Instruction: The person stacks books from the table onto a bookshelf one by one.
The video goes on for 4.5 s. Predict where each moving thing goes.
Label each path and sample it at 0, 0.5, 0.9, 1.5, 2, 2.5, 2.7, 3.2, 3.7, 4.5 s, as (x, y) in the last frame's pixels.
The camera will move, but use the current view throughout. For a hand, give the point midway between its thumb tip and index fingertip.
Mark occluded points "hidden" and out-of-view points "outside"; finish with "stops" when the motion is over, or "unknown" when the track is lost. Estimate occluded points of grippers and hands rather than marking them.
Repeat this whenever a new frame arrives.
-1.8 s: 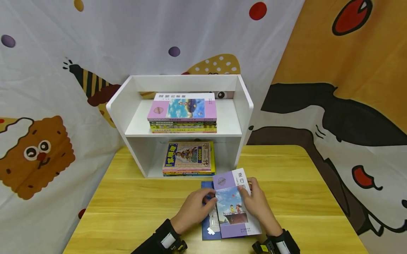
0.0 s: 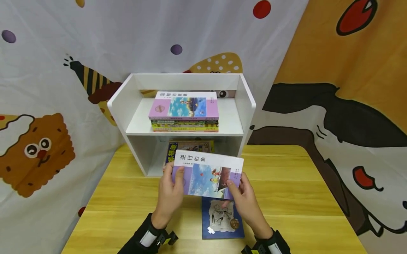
purple and white book with a sky illustration: (207, 175) (211, 169) (206, 167) (203, 162) (196, 145) (186, 129) (185, 128) (183, 118) (182, 112) (184, 105)
left hand: (184, 168) (183, 167) (178, 166) (177, 169) (168, 151) (161, 135) (161, 132) (159, 128) (162, 122) (164, 116)
right hand: (233, 177) (238, 172) (240, 170) (232, 171) (227, 152) (218, 134) (217, 131) (214, 125) (212, 118) (211, 114)

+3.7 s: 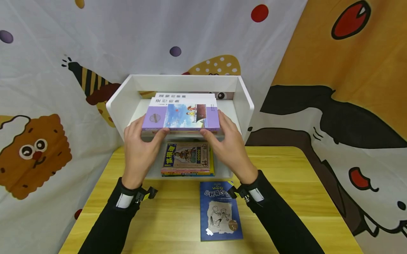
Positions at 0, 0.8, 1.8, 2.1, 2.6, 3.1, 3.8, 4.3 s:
purple and white book with a sky illustration: (181, 113) (182, 106) (183, 103) stops
left hand: (161, 123) (163, 117) (163, 114) (163, 114) (160, 115) (162, 137) (187, 172) (203, 195)
right hand: (211, 120) (210, 115) (210, 112) (210, 112) (214, 114) (223, 137) (234, 176) (236, 194)

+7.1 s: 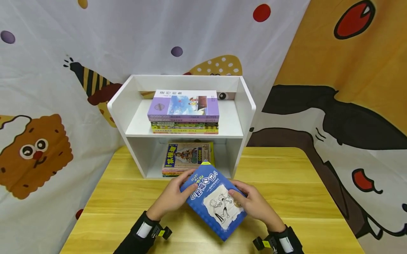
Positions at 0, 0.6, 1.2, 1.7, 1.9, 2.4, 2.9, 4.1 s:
blue Wimpy Kid book: (215, 200) (207, 181) (203, 176) (195, 175) (192, 173) (190, 174) (189, 171) (189, 159)
left hand: (197, 178) (184, 170) (182, 175) (175, 180) (172, 179) (172, 180) (172, 179) (173, 168)
right hand: (231, 188) (235, 182) (230, 186) (220, 185) (217, 181) (211, 181) (209, 178) (210, 169)

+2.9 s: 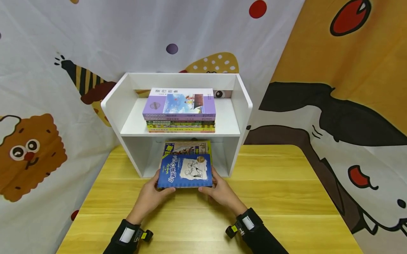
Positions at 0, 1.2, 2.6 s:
blue Wimpy Kid book: (186, 170) (185, 158) (184, 154)
left hand: (169, 178) (169, 168) (170, 166)
right hand: (206, 177) (207, 168) (207, 163)

